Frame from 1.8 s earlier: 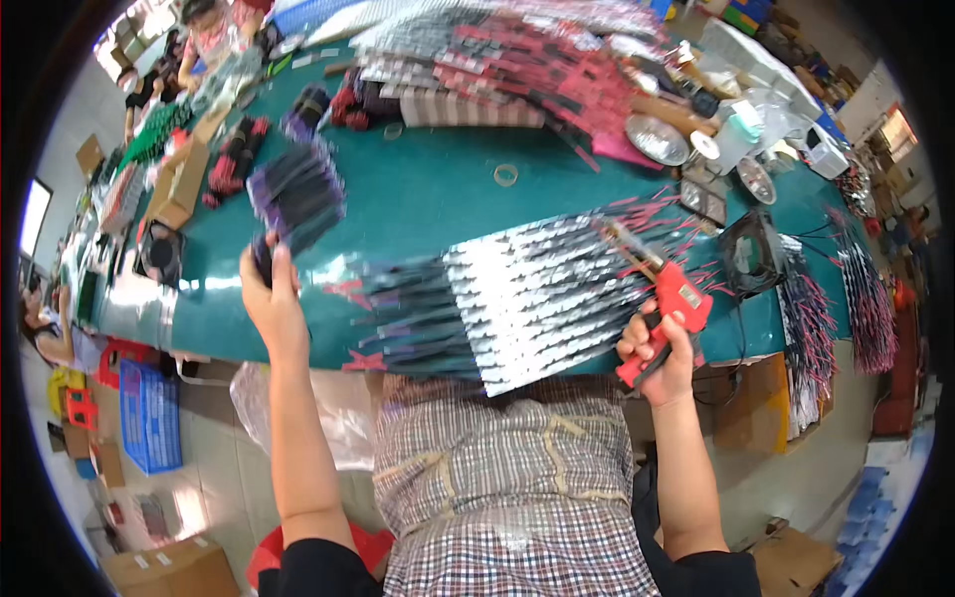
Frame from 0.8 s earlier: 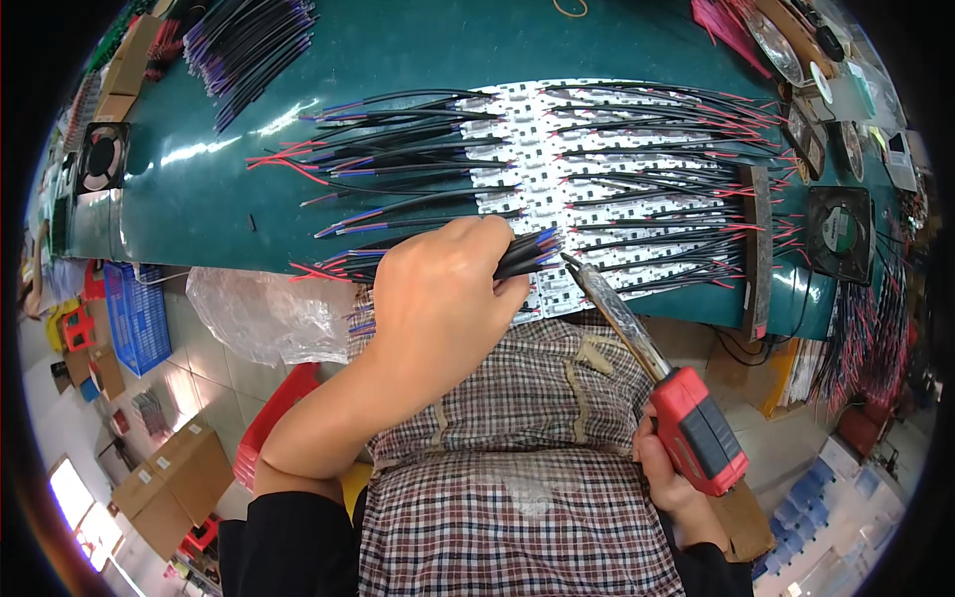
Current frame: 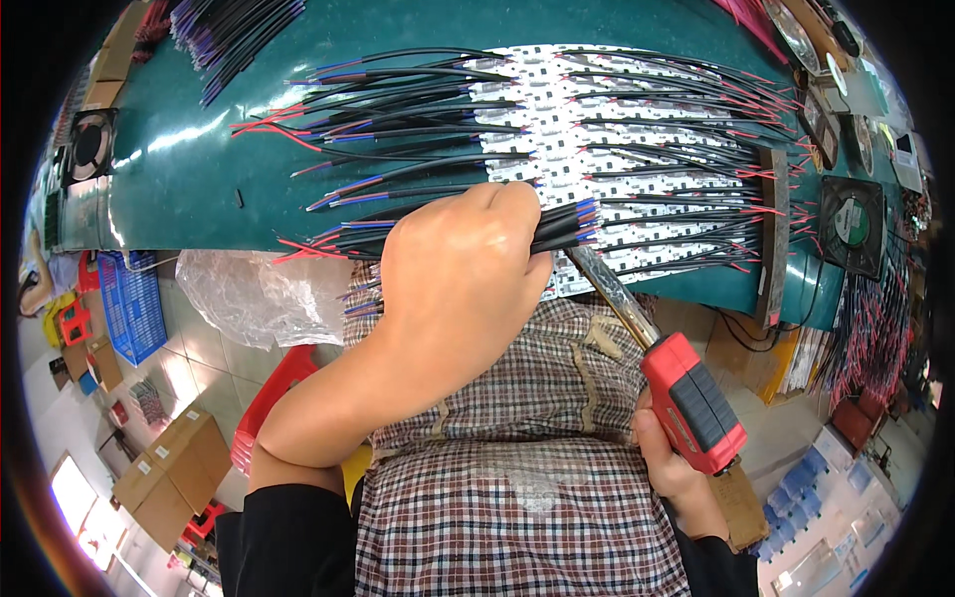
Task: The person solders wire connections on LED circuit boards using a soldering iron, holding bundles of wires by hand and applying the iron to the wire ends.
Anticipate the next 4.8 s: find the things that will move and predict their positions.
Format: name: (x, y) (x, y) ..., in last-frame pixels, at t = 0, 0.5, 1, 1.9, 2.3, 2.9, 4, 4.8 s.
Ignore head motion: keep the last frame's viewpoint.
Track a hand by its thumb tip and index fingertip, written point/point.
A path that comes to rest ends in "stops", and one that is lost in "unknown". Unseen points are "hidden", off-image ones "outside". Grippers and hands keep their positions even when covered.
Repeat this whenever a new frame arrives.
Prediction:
red soldering gun: (682, 385) (679, 388) (688, 396) (704, 399) (715, 398) (718, 415) (689, 401) (693, 407)
handful of black wires with blue tips: (552, 230) (560, 230) (560, 228) (564, 226) (547, 212) (539, 254) (562, 266) (569, 267)
left hand: (524, 243)/(510, 233) (530, 246)/(515, 233) (526, 243)/(514, 231) (531, 241)/(514, 231) (549, 229)/(527, 207) (525, 256)/(524, 237) (534, 286)/(520, 269) (537, 283)/(528, 261)
right hand: (625, 422)/(632, 406) (623, 423)/(632, 405) (627, 429)/(636, 413) (633, 430)/(639, 418) (654, 421)/(659, 416) (652, 447)/(664, 421) (628, 437)/(637, 422) (632, 442)/(641, 427)

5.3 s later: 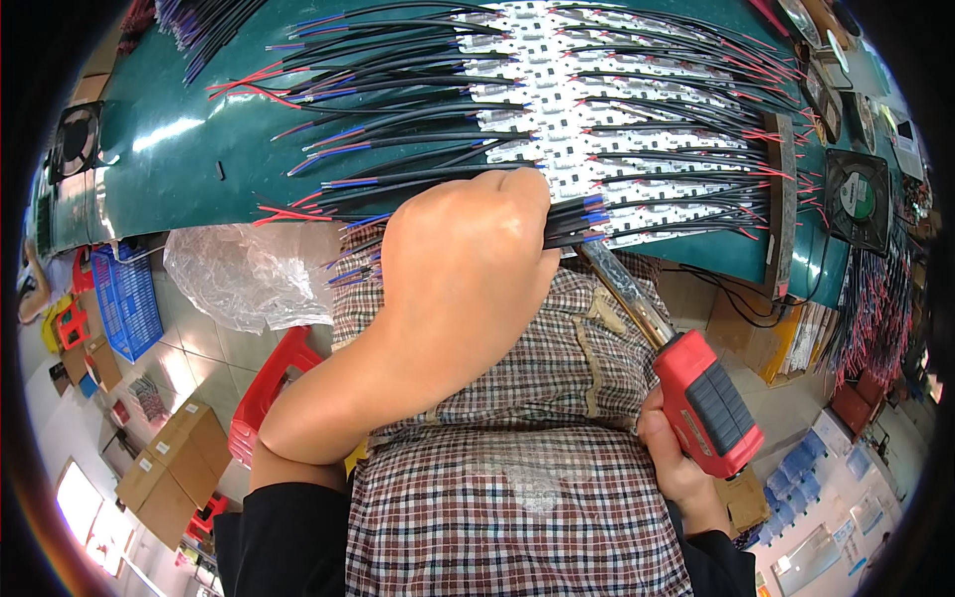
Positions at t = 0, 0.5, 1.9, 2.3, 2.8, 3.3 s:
handful of black wires with blue tips: (564, 224) (574, 229) (555, 250) (566, 247) (576, 244) (580, 244)
left hand: (534, 237)/(523, 218) (539, 247)/(533, 219) (538, 265)/(519, 253) (536, 266)/(523, 258) (543, 258)/(524, 253) (541, 259)/(523, 253)

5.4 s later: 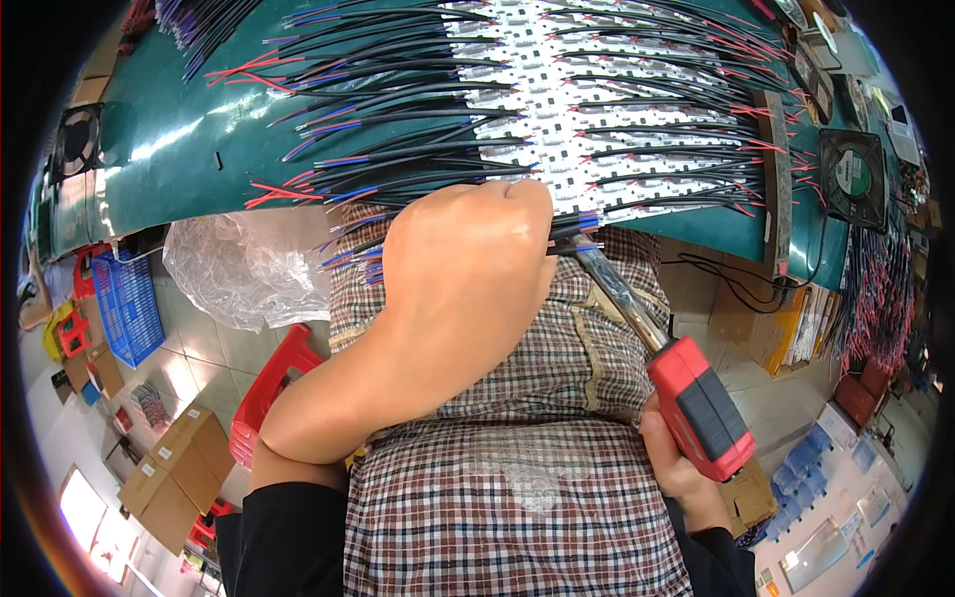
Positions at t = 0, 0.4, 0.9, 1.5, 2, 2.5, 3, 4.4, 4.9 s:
red soldering gun: (688, 388) (735, 384) (800, 336) (840, 330) (798, 284) (609, 173) (786, 217) (784, 238) (735, 230)
handful of black wires with blue tips: (566, 228) (566, 227) (427, 118) (595, 156) (539, 138) outside (460, 122) (522, 83) (500, 55)
left hand: (533, 241)/(517, 233) (534, 240)/(520, 231) (474, 116)/(456, 107) (593, 198)/(570, 143) (565, 169)/(537, 142) (415, 546)/(447, 563) (449, 139)/(443, 98) (527, 102)/(461, 32) (504, 69)/(450, 1)
right hand: (634, 422)/(642, 407) (666, 407)/(671, 401) (740, 356)/(742, 328) (790, 337)/(795, 310) (695, 281)/(753, 214) (518, 257)/(573, 128) (663, 221)/(745, 124) (688, 227)/(748, 180) (650, 226)/(716, 150)

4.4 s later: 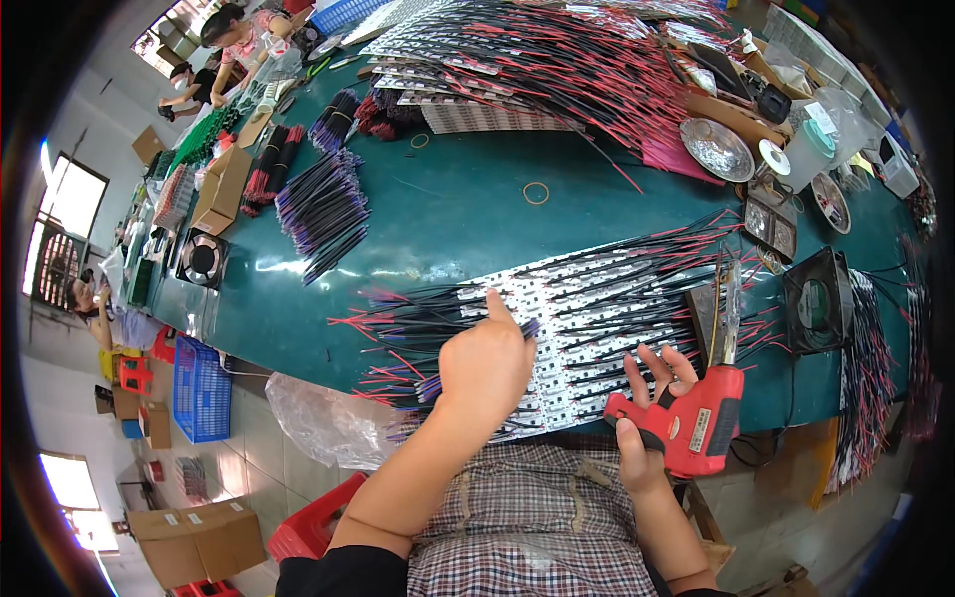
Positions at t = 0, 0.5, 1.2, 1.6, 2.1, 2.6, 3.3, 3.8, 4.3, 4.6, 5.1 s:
red soldering gun: (704, 409) (674, 411) (673, 403) (671, 405) (672, 399) (677, 394) (683, 395) (680, 393) (689, 386) (700, 386) (756, 352)
handful of black wires with blue tips: (527, 331) (515, 310) (514, 290) (474, 314) (443, 335) (399, 380) (492, 437) (473, 458) (373, 446) (466, 362) (502, 272)
left hand: (530, 345)/(490, 296) (517, 321)/(483, 270) (506, 307)/(494, 263) (474, 321)/(461, 276) (446, 337)/(426, 294) (407, 384)/(396, 337) (491, 451)/(502, 398) (466, 449)/(482, 423) (388, 425)/(391, 403) (476, 368)/(467, 338) (502, 281)/(488, 275)
right hand: (622, 420)/(670, 376) (604, 421)/(651, 359) (607, 415)/(652, 357) (607, 415)/(654, 357) (612, 411)/(652, 358) (613, 409)/(655, 360) (614, 408)/(656, 359) (613, 409)/(654, 357) (617, 406)/(655, 355) (625, 420)/(657, 370) (690, 418)/(714, 350)

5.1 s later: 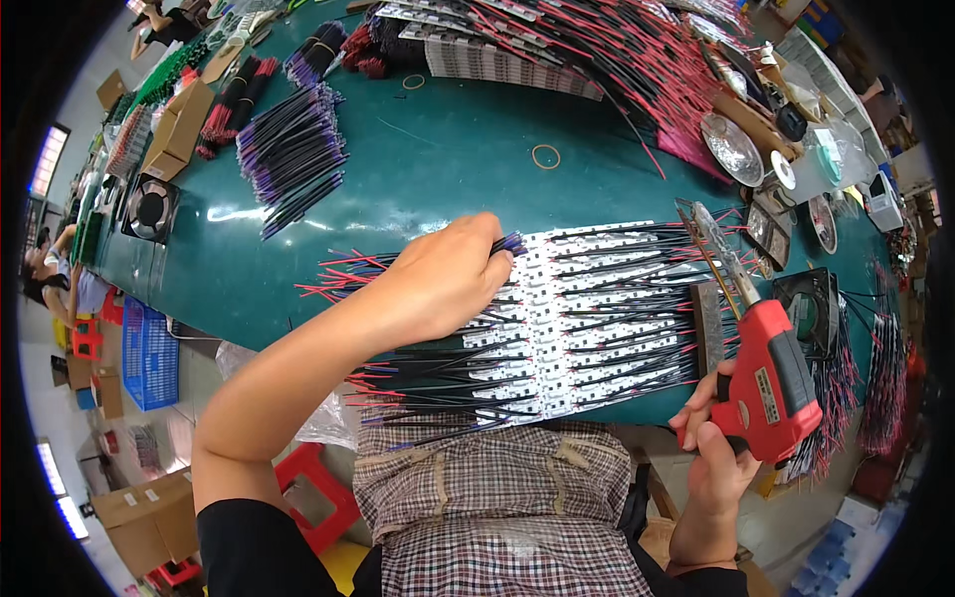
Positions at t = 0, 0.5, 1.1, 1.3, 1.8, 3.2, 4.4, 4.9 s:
red soldering gun: (766, 366) (684, 369) (642, 363) (639, 359) (638, 360) (643, 367) stops
handful of black wires with blue tips: (504, 246) (505, 234) (510, 232) (512, 231) (519, 230) stops
right hand: (700, 422)/(723, 356) (627, 422)/(645, 364) (596, 399)/(598, 395) (596, 395)/(599, 392) (595, 395)/(598, 383) (594, 403)/(602, 382) stops

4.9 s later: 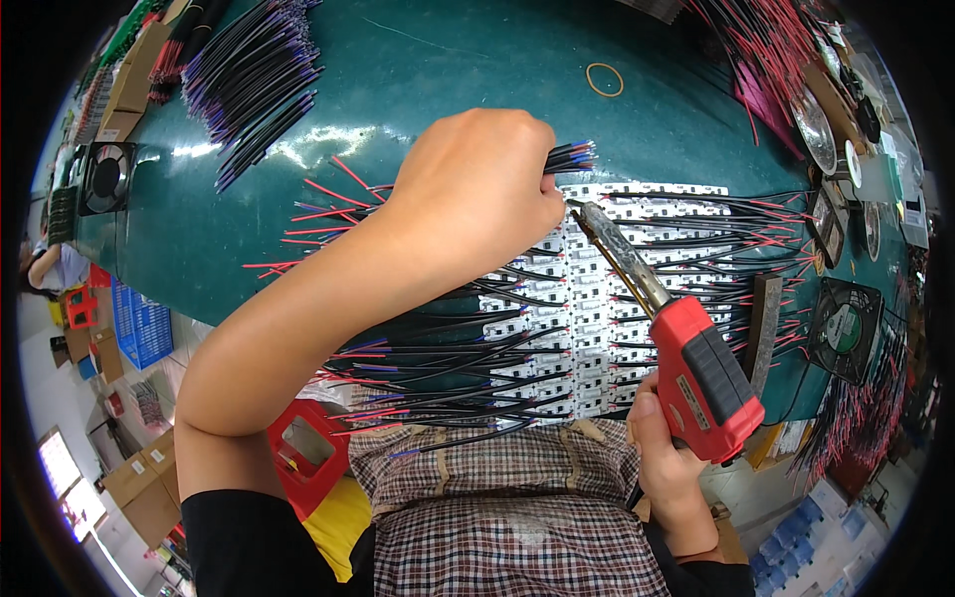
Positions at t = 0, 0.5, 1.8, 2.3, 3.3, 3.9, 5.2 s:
red soldering gun: (695, 361) (685, 362) (717, 389) (733, 366) (741, 358) (717, 388) (683, 397)
handful of black wires with blue tips: (564, 158) (573, 172) (557, 200) (564, 237) (569, 233) (539, 220) (577, 231)
left hand: (540, 186)/(520, 174) (543, 189)/(515, 182) (553, 217)/(530, 198) (563, 255)/(536, 238) (567, 249)/(548, 227) (548, 240)/(526, 216) (550, 246)/(524, 232)
right hand: (636, 394)/(646, 377) (623, 401)/(627, 385) (654, 418)/(666, 390) (678, 389)/(685, 370) (689, 382)/(702, 355) (660, 417)/(674, 376) (622, 428)/(624, 416)

